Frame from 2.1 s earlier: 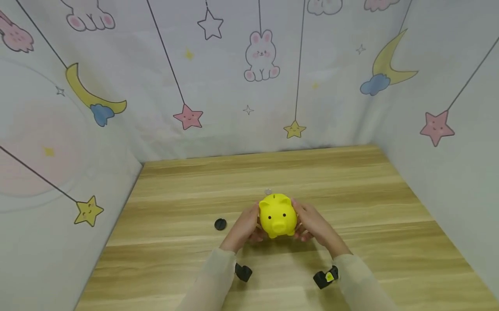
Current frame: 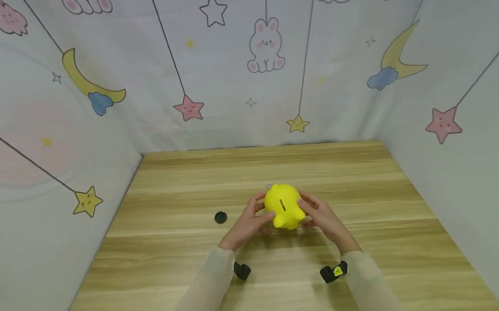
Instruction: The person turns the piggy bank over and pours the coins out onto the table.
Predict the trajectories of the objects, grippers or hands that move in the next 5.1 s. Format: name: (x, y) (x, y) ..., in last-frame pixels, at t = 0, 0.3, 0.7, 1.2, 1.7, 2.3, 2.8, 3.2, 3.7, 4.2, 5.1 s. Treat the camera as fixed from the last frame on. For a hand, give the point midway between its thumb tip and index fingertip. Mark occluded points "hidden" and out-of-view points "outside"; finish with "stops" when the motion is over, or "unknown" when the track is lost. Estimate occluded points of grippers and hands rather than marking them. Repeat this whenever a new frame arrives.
left hand: (267, 201) (267, 206) (266, 203) (264, 198) (260, 209) (260, 193) (261, 193) (261, 193) (262, 194) (262, 195) (263, 208)
right hand: (292, 195) (288, 197) (288, 197) (292, 195) (288, 212) (289, 196) (289, 196) (290, 196) (290, 197) (289, 197) (289, 204)

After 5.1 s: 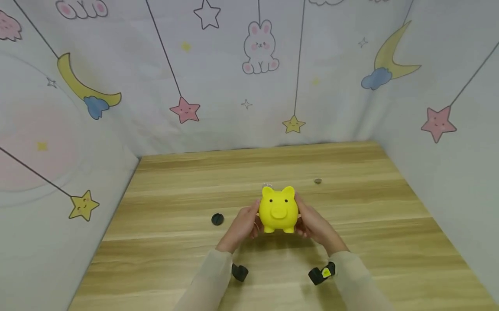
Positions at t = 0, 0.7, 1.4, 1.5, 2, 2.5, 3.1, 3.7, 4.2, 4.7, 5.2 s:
left hand: (259, 210) (258, 205) (254, 196) (254, 195) (255, 196) (260, 208) (257, 217) (257, 198) stops

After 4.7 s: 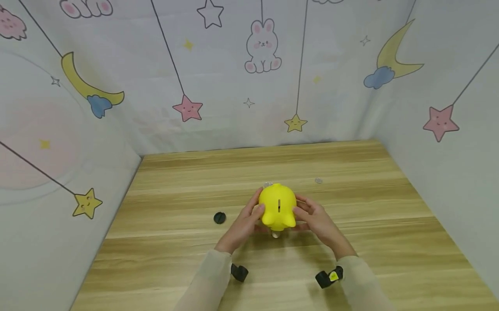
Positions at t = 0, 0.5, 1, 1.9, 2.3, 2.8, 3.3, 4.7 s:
left hand: (259, 195) (260, 196) (261, 199) (259, 207) (259, 196) stops

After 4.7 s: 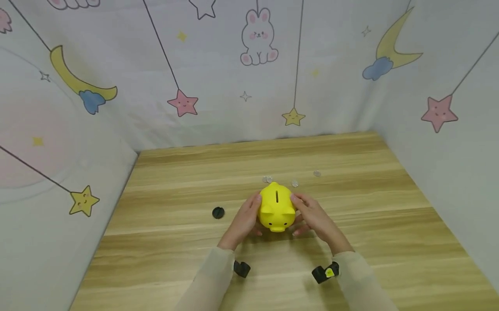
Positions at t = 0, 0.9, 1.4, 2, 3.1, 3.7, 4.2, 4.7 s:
left hand: (258, 191) (264, 197) (265, 199) (263, 209) (260, 195) stops
right hand: (285, 194) (288, 192) (288, 195) (287, 206) (287, 198) stops

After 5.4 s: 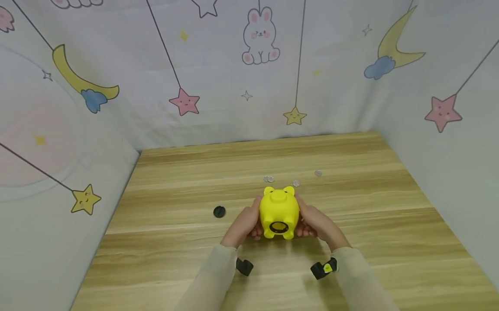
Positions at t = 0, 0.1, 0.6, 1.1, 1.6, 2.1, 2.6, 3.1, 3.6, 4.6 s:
yellow piggy bank: (279, 213) (279, 210) (279, 204) (279, 203) (280, 201) (282, 203) (282, 215) (281, 206) (279, 204) (283, 202)
left hand: (258, 210) (260, 207) (260, 191) (262, 191) (262, 191) (263, 193) (260, 213) (263, 194) (261, 191) (266, 198)
right hand: (289, 209) (288, 206) (288, 194) (290, 194) (290, 192) (291, 193) (292, 211) (290, 196) (289, 194) (291, 192)

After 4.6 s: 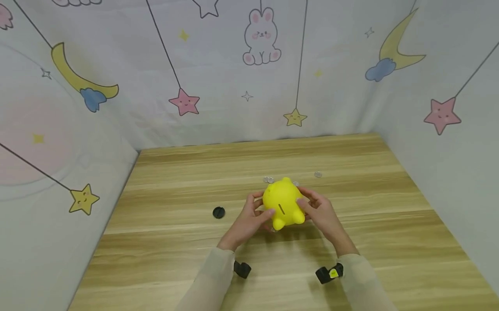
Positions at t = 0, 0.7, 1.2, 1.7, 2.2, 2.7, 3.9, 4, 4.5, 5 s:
yellow piggy bank: (283, 203) (283, 215) (280, 213) (279, 207) (278, 206) (277, 205) (279, 205) (280, 206) (282, 216) (280, 209)
left hand: (266, 199) (263, 211) (262, 207) (260, 192) (259, 193) (259, 192) (262, 194) (262, 197) (263, 213) (261, 195)
right hand: (292, 193) (289, 209) (289, 202) (288, 197) (288, 200) (287, 202) (289, 202) (288, 200) (290, 212) (288, 199)

